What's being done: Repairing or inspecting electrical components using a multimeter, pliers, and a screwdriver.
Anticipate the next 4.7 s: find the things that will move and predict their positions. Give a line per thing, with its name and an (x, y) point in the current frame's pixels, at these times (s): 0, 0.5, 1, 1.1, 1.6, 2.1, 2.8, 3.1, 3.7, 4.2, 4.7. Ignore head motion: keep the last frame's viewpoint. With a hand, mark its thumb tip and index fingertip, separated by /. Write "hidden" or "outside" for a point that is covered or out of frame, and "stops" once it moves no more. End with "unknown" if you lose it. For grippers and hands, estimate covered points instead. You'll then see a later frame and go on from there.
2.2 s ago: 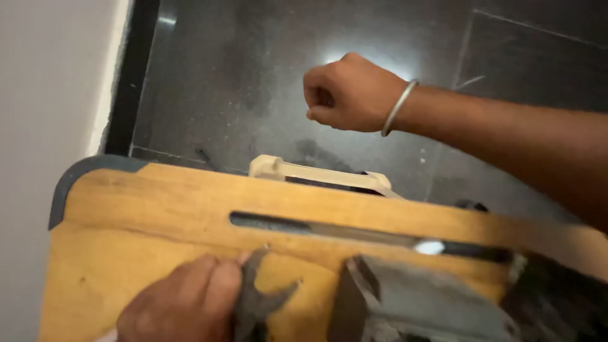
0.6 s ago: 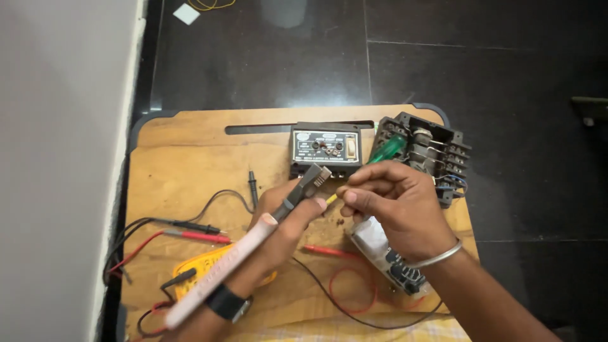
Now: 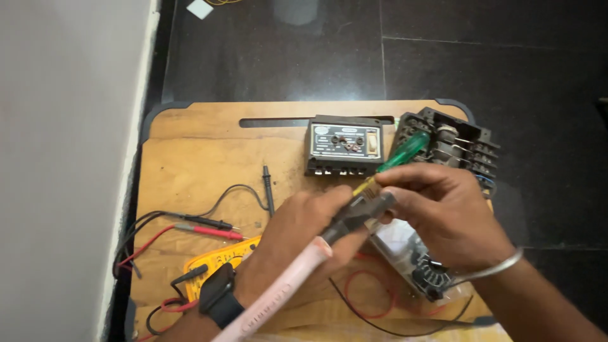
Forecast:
pink-handled pliers: (321, 247) (378, 266) (345, 259) (349, 261) (348, 253) (342, 234) (299, 184) (301, 184) (306, 186) (313, 193) (314, 196)
small copper contact piece: (379, 185) (431, 208) (422, 215) (420, 214) (406, 204) hidden hidden hidden hidden hidden hidden
left hand: (364, 228)/(343, 219) (416, 259)/(415, 219) (402, 256)/(384, 243) (400, 257)/(380, 242) (399, 246)/(392, 227) (391, 233)/(378, 232) (344, 176)/(333, 180) (345, 176)/(333, 182) (349, 179)/(338, 182) (355, 193)/(343, 188) (354, 193)/(337, 192)
right hand: (390, 194)/(377, 180) (447, 209)/(431, 201) (438, 217)/(419, 209) (430, 218)/(416, 212) (420, 208)/(414, 204) (431, 200)/(411, 191) (423, 184)/(413, 175) (384, 215)/(376, 202) (365, 205)/(365, 198) (421, 135)/(421, 129) (400, 218)/(409, 210)

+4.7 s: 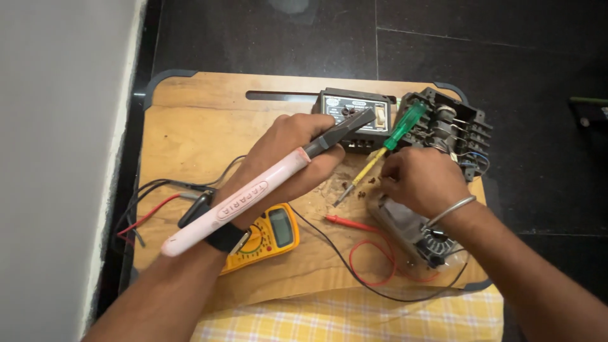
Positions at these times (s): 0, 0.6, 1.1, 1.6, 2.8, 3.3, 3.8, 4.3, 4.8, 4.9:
pink-handled pliers: (299, 158) (307, 159) (322, 175) (334, 203) (342, 207) (338, 208) (335, 205) (333, 212) stops
small copper contact piece: hidden hidden (393, 154) (382, 142) (388, 145) (387, 150) (381, 151) (389, 160) stops
left hand: (335, 150)/(320, 153) (342, 155)/(325, 157) (354, 172)/(341, 170) (359, 179)/(349, 159) (365, 190)/(352, 161) (358, 190)/(350, 165) (361, 184)/(352, 166) (361, 195)/(352, 170) stops
right hand: (379, 188)/(387, 181) (389, 175)/(393, 174) (404, 149)/(399, 154) (392, 142)/(383, 130) (397, 143)/(387, 135) (393, 149)/(384, 143) (385, 158)/(378, 142) (400, 164)/(392, 154) stops

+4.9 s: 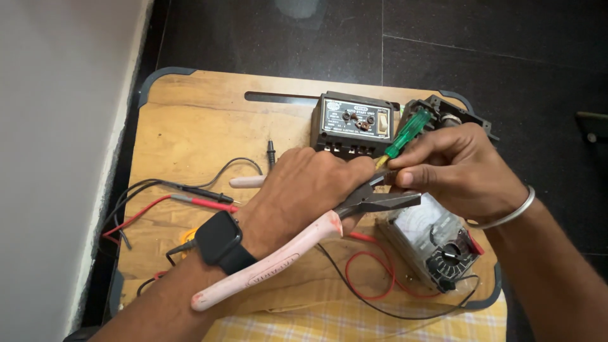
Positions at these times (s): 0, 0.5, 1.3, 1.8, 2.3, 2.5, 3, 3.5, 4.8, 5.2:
pink-handled pliers: (330, 220) (330, 219) (333, 220) (334, 216) (338, 218) (334, 214) (330, 226) (336, 221) (294, 187) (293, 184)
small copper contact piece: (393, 171) (390, 170) (387, 170) (393, 156) (397, 154) (394, 152) (383, 185) (384, 161) (395, 177) (398, 175)
left hand: (364, 206)/(355, 179) (358, 206)/(352, 179) (363, 190)/(350, 177) (357, 177)/(343, 169) (363, 177)/(348, 172) (363, 183)/(350, 170) (361, 201)/(351, 188) (359, 178)/(349, 170) (382, 170)/(378, 173) (386, 170)/(382, 174)
right hand: (406, 175)/(400, 166) (399, 174)/(395, 168) (397, 167)/(391, 165) (404, 160)/(404, 160) (401, 156)/(392, 147) (403, 152)/(395, 145) (398, 193)/(390, 183) (393, 163)/(390, 157) (394, 184)/(408, 180) (399, 177)/(414, 176)

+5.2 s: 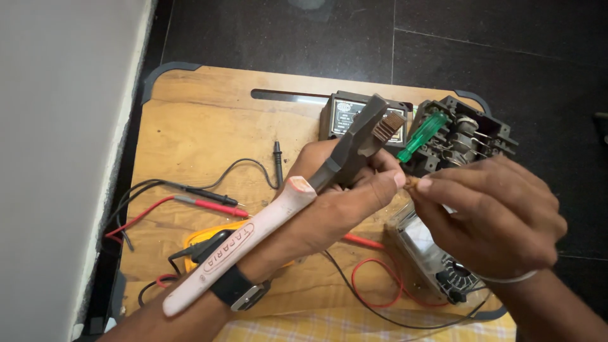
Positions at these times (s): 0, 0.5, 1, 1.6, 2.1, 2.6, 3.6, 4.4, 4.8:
pink-handled pliers: (300, 191) (297, 190) (303, 189) (351, 242) (368, 257) (354, 249) (344, 276) stops
small copper contact piece: (411, 183) (408, 177) (418, 171) (420, 162) (421, 165) (415, 168) (413, 213) (408, 221) (414, 219)
left hand: (400, 179)/(395, 182) (399, 177)/(391, 178) (392, 172)/(392, 173) (386, 213)/(379, 179) (375, 198)/(380, 172) (377, 194)/(375, 174) (365, 218)/(368, 208) (365, 223)/(361, 215) (365, 220)/(362, 213)
right hand: (413, 185)/(430, 185) (426, 180)/(408, 180) (435, 168)/(419, 181) (434, 161)/(420, 168) (435, 168)/(425, 154) (424, 176)/(417, 158) (427, 224)/(424, 214) (419, 234)/(420, 229) (427, 221)/(424, 219)

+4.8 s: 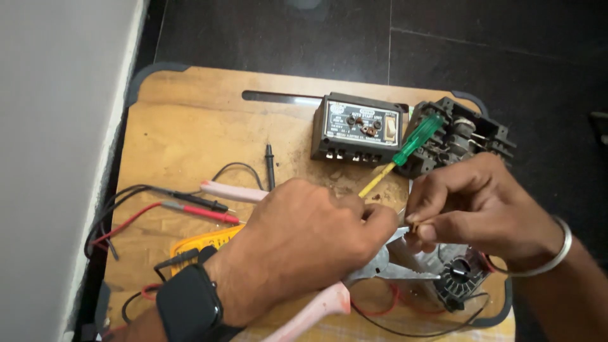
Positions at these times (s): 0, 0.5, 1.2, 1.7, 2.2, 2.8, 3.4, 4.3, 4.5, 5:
pink-handled pliers: (337, 293) (317, 233) (308, 198) (315, 197) (329, 186) (317, 189) (291, 179) (342, 231) (337, 221) (360, 219)
small copper contact piece: (413, 228) (402, 131) hidden hidden hidden hidden hidden hidden hidden hidden
small copper contact piece: hidden hidden hidden hidden (379, 201) (392, 194) (393, 195) (395, 196) (396, 175) (417, 176)
left hand: (361, 229)/(358, 222) (339, 187)/(337, 172) (320, 166)/(317, 143) (327, 170)/(322, 141) (381, 192)/(366, 189) (393, 216)/(388, 203) (389, 211)/(386, 199) (392, 215)/(382, 193) (402, 212)/(373, 180) (367, 216)/(362, 168)
right hand: (427, 231)/(424, 229) (410, 138)/(410, 135) (385, 227)/(384, 212) (373, 226)/(376, 214) (392, 210)/(388, 201) (394, 207)/(405, 194) (388, 221)/(385, 209) (402, 191)/(394, 200) (407, 172)/(399, 187) (454, 129)/(441, 130)

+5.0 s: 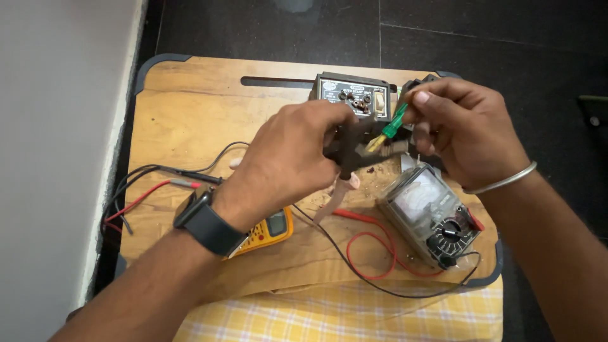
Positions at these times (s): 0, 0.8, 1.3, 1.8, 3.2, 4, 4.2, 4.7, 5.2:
pink-handled pliers: (346, 177) (353, 227) (355, 221) (368, 225) (362, 232) (361, 232) (362, 234) (358, 233) (355, 236)
small copper contact piece: (393, 137) (426, 130) (414, 138) (395, 141) (394, 149) (398, 148) (399, 147) (393, 152) (393, 158)
left hand: (351, 173)/(345, 132) (387, 148)/(376, 186) (382, 143)/(376, 172) (387, 152)/(380, 170) (387, 159)/(394, 175) (388, 156)/(397, 171) (389, 157)/(394, 176) (389, 156)/(390, 179) (388, 162)/(394, 181)
right hand: (422, 96)/(412, 98) (436, 130)/(429, 127) (423, 136)/(408, 131) (402, 142)/(401, 137) (399, 152)/(387, 146) (403, 149)/(390, 144) (406, 147)/(392, 142) (394, 157)/(386, 150) (397, 161)/(386, 152)

